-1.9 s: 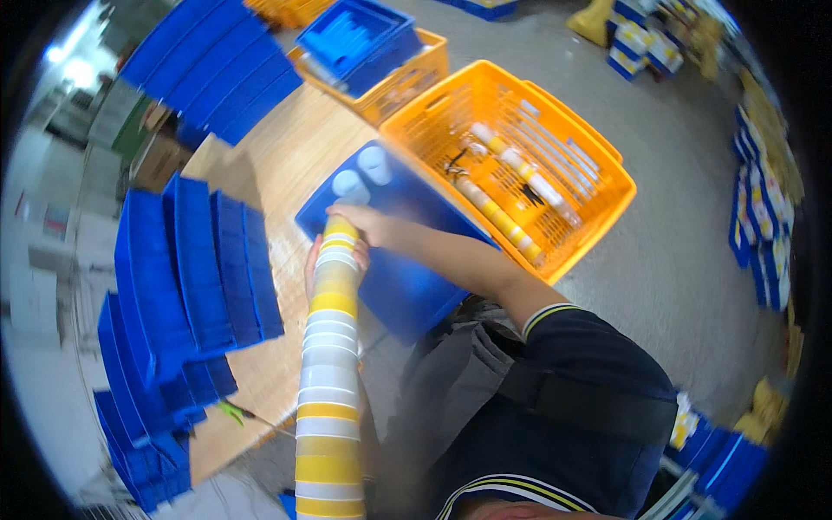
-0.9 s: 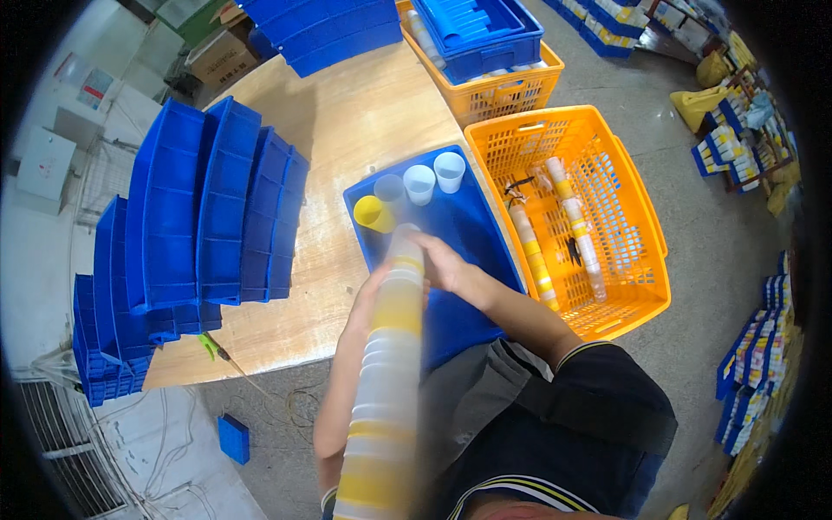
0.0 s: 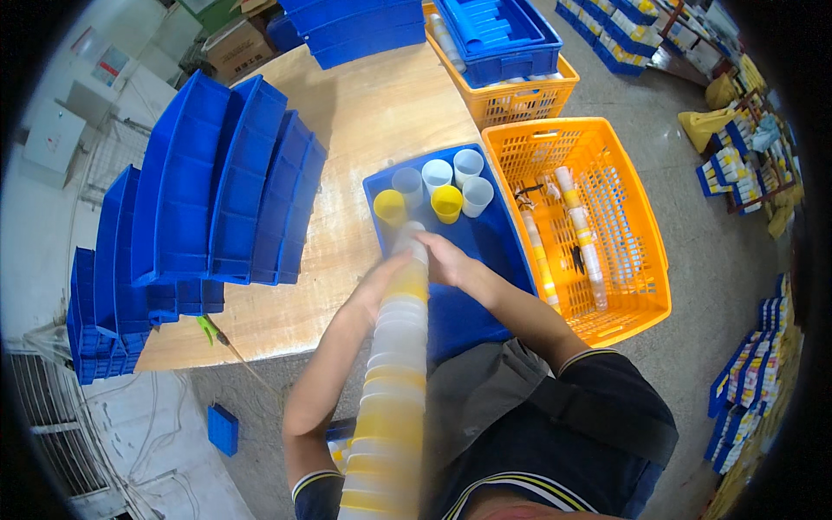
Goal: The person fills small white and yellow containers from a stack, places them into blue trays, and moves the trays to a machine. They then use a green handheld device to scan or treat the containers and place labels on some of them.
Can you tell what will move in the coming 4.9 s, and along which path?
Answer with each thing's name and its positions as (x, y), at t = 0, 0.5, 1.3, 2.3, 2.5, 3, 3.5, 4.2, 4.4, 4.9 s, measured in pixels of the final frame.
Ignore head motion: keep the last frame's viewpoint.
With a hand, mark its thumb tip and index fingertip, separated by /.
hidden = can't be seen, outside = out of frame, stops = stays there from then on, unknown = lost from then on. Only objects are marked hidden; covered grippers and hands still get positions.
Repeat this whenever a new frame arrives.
stack of white and yellow cups: (398, 354) (400, 360) (401, 379) (396, 391) (398, 388) (398, 384) (400, 380) (380, 403) (390, 401) (425, 404)
yellow plastic cup: hidden hidden (439, 273) (433, 238) stops
left hand: (407, 250)/(421, 266) (395, 271)/(427, 280) (413, 284)/(442, 297) (418, 317)/(441, 329) (420, 314)/(445, 327) (413, 306)/(444, 324) (414, 303)/(440, 320) (388, 342)/(420, 358) (396, 340)/(425, 359) (440, 347)/(456, 358)
right hand: (409, 226)/(396, 239) (431, 231)/(404, 250) (448, 268)/(429, 282) (474, 241)/(467, 234) (466, 240)/(463, 239) (496, 275)/(491, 260) (471, 252)/(443, 263) (445, 286)/(421, 301) (437, 318)/(417, 324) (458, 306)/(440, 316)

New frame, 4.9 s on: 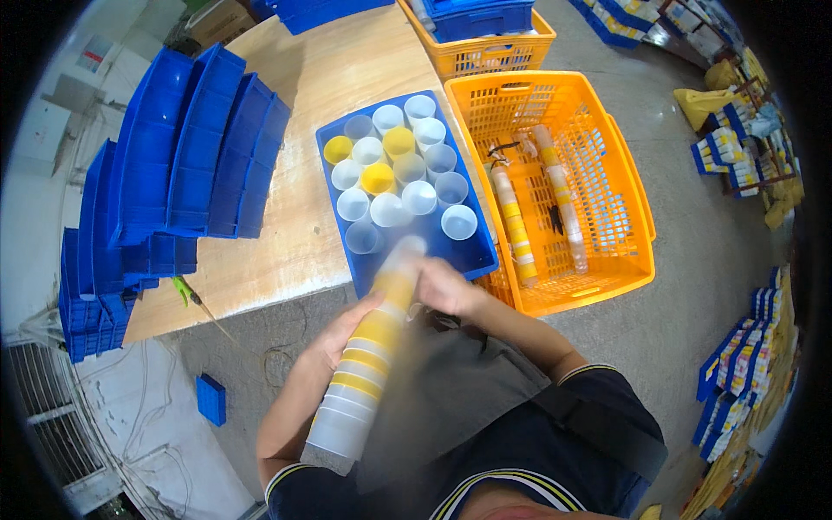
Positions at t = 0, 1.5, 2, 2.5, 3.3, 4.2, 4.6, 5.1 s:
stack of white and yellow cups: (368, 354) (372, 340) (360, 355) (372, 359) (307, 365) (422, 199) (352, 293) (297, 393)
blue plastic tray: (404, 194) (404, 194) (404, 194) (404, 194) (404, 194) (395, 221) (364, 380) (315, 431)
yellow plastic cup: (338, 149) (338, 149) (338, 149) (338, 149) (338, 149) (336, 144) (303, 331) (291, 451)
yellow plastic cup: (399, 143) (399, 143) (399, 143) (399, 143) (399, 143) (377, 182) (358, 353) (291, 430)
yellow plastic cup: (377, 178) (377, 178) (377, 178) (377, 178) (377, 178) (386, 245) (337, 381) (303, 443)
left hand: (378, 290)/(400, 305) (356, 328)/(369, 326) (350, 343)/(386, 349) (362, 345)/(382, 336) (297, 360)/(318, 334) (389, 290)/(403, 281) (366, 439)/(364, 436) (346, 437)/(356, 435)
right hand: (404, 250)/(388, 263) (420, 287)/(413, 263) (444, 248)/(451, 222) (393, 324)/(369, 312) (377, 277)/(378, 242) (441, 231)/(435, 186) (378, 311)/(359, 275) (313, 403)/(290, 386)

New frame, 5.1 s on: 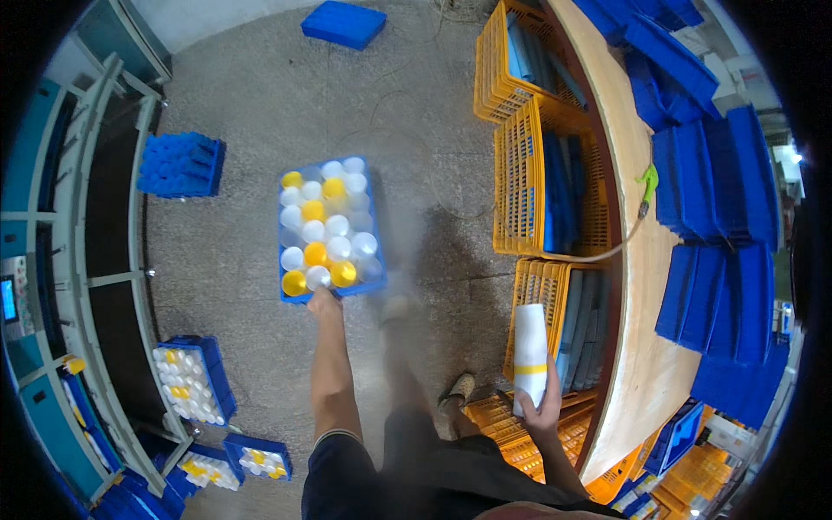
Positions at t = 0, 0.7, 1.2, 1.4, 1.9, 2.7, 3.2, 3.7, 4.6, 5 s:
stack of white and yellow cups: (530, 357) (512, 329) (618, 337) (627, 347) (652, 388) (643, 432) (644, 417) (649, 419) (652, 426) (653, 398)
blue plastic tray: (329, 229) (345, 224) stops
blue plastic tray: (754, 302) (754, 302) (756, 359) (729, 401) (638, 425) stops
left hand: (320, 280)/(316, 287) (516, 302)/(520, 322) (637, 335)/(620, 311) (644, 352)/(629, 338) (656, 408)/(658, 365) (651, 445)/(659, 436) (649, 425)/(653, 418) (650, 426)/(666, 419) (662, 419)/(674, 421) (658, 387)/(662, 385)
right hand: (524, 391)/(548, 355) (689, 338)/(712, 325) (743, 395)/(744, 402) (704, 444)/(702, 457) (643, 442)/(643, 440) (656, 413)/(650, 399) (646, 414)/(640, 403) (651, 407)/(645, 399) (651, 422)/(645, 411) (649, 401)/(650, 403)

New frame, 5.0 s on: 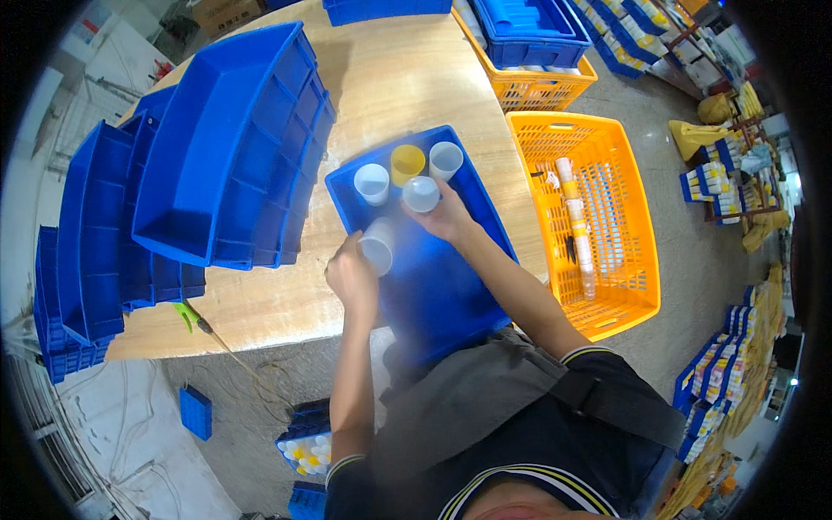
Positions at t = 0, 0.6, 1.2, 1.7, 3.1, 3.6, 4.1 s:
stack of white and yellow cups: (377, 247) (400, 217) hidden hidden hidden hidden hidden
stack of white and yellow cups: (577, 224) (577, 224) (562, 226) (549, 229) (384, 394) (411, 390) (412, 389)
left hand: (355, 250)/(356, 234) (389, 209)/(383, 206) (424, 278)/(391, 266) (424, 286)/(397, 262) (360, 290)/(401, 284) (369, 292)/(423, 278) (370, 296)/(417, 292)
right hand: (405, 205)/(416, 185) (505, 235)/(481, 232) (564, 289)/(577, 287) (537, 273)/(530, 266) (428, 261)/(431, 242) (441, 221)/(404, 239) (390, 244)/(372, 269)

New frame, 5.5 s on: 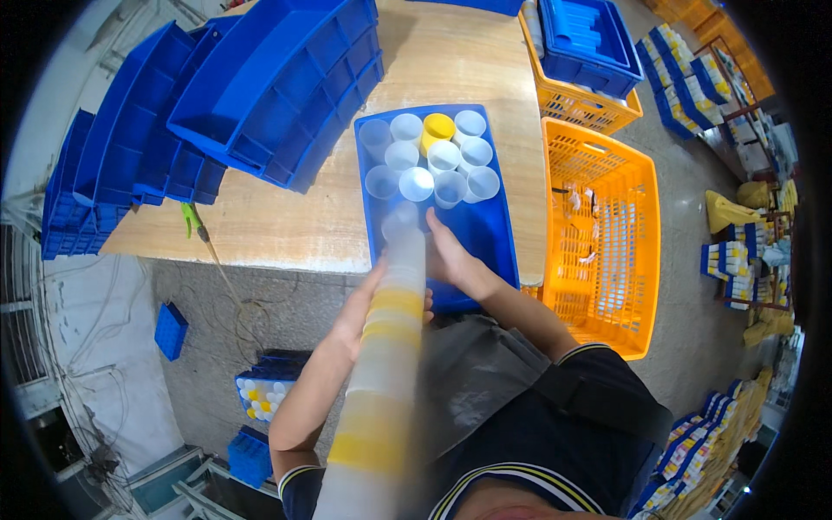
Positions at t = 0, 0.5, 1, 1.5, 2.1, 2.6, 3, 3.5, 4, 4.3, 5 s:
stack of white and yellow cups: (387, 357) (395, 363) (366, 362) (361, 371) (391, 389) (398, 389) (372, 393) (380, 381) (410, 368) (398, 372) (374, 365)
left hand: (385, 258)/(419, 277) (423, 263)/(441, 285) (385, 279)/(411, 294) (380, 298)/(405, 310) (397, 307)/(425, 322) (376, 349)/(410, 347) (347, 361)/(373, 341) (365, 346)/(391, 328) (422, 330)/(431, 338) (403, 338)/(415, 334) (372, 353)/(384, 334)
right hand: (424, 222)/(398, 238) (454, 231)/(430, 245) (422, 235)/(397, 252) (429, 264)/(405, 269) (457, 264)/(432, 276) (433, 268)/(411, 272) (408, 270)/(393, 280) (417, 271)/(399, 272) (478, 305)/(473, 278) (445, 326)/(432, 298) (418, 334)/(388, 310)

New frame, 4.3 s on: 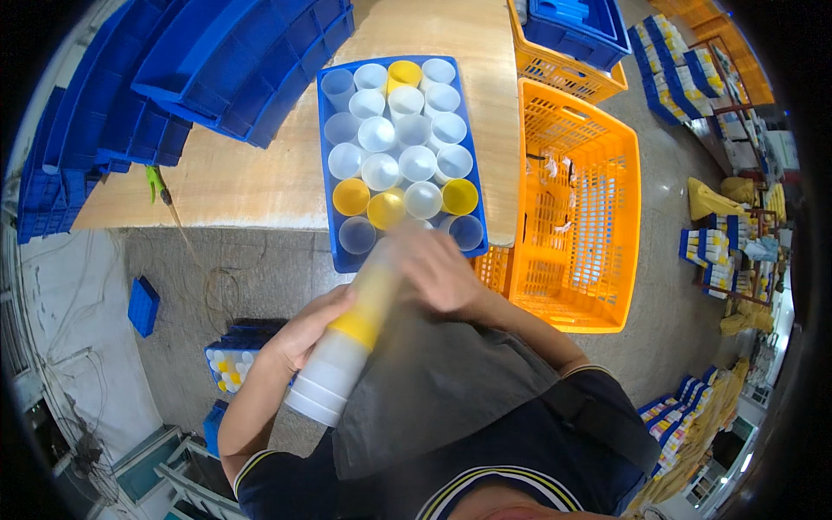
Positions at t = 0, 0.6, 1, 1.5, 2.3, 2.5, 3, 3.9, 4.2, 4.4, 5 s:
blue plastic tray: (400, 161) (400, 161) (400, 161) (400, 161) (327, 305) (293, 360) (229, 384) (209, 375) (209, 375) (209, 375) hidden
blue plastic tray: (227, 49) (227, 49) (227, 49) (227, 49) (227, 49) (227, 49) (227, 49) (197, 25) (331, 24) (397, 113) (402, 147)
stack of white and yellow cups: (351, 331) (326, 324) (279, 298) (332, 225) (411, 119) (391, 120) (394, 143) (215, 286) (215, 244) (229, 203) (381, 154)
yellow plastic cup: (404, 75) (404, 75) (404, 75) (404, 75) (362, 231) (253, 309) (196, 378) hidden hidden hidden hidden
left hand: (355, 293)/(371, 291) (322, 309)/(339, 290) (270, 300)/(291, 273) (310, 280)/(328, 260) (300, 363)/(298, 361) (316, 414)/(318, 411) (262, 397)/(273, 393) (200, 293)/(219, 273) (196, 258)/(226, 236) (209, 211)/(245, 200) (363, 144)/(396, 164)
right hand: (404, 282)/(386, 247) (374, 291)/(340, 261) (366, 253)/(360, 212) (375, 261)/(343, 228) (432, 142)/(422, 104) (408, 148)/(393, 113) (391, 165)/(383, 125) (201, 79)/(208, 68) (364, 130)/(367, 116) (428, 229)/(425, 217) (476, 102)/(437, 93)

